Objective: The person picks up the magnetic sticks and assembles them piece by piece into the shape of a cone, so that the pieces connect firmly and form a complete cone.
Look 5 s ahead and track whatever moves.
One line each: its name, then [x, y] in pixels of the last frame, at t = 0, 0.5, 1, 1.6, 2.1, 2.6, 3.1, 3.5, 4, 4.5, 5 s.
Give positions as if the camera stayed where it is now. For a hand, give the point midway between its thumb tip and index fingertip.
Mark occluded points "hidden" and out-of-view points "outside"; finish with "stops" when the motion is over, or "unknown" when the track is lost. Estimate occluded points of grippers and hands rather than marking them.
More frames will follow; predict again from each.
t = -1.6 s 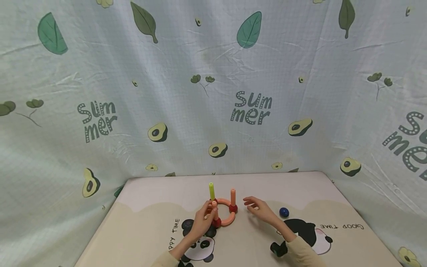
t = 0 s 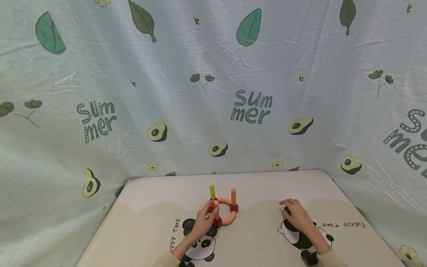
blue magnetic ball: [287, 210] [291, 209] [291, 210] [291, 210] [288, 207] [280, 206] [267, 208] [257, 206] [245, 204] [233, 201] [224, 199]
right hand: [278, 207] [285, 208] [286, 209] [287, 209] [284, 206] [276, 206] [263, 207] [252, 207] [239, 205] [228, 200] [220, 199]

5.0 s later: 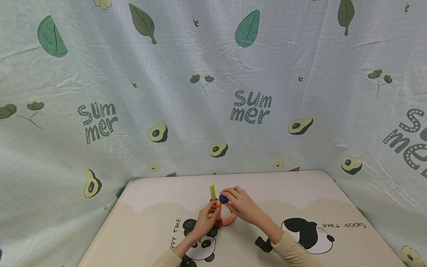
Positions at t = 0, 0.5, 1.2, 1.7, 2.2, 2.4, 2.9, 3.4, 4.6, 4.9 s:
left hand: [218, 205] [217, 204] [217, 203] [214, 198] [214, 198] [214, 198] [214, 196] [215, 194] [217, 191] [217, 191]
right hand: [220, 199] [216, 199] [223, 195] [232, 189] [233, 189] [232, 191] [231, 192] [229, 194] [223, 197] [223, 196]

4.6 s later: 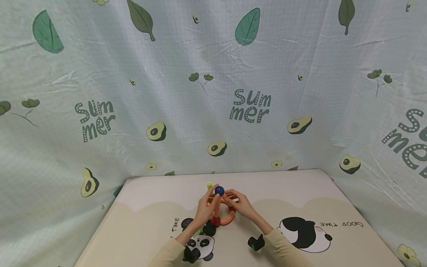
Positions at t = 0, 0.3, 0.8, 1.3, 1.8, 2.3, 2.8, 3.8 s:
yellow-green magnetic stick: [209, 187] [209, 187] [209, 187] [209, 187] [210, 191] [212, 191] [213, 193] [214, 196]
left hand: [216, 190] [216, 190] [211, 192] [201, 189] [203, 185] [206, 186] [208, 187] [212, 190]

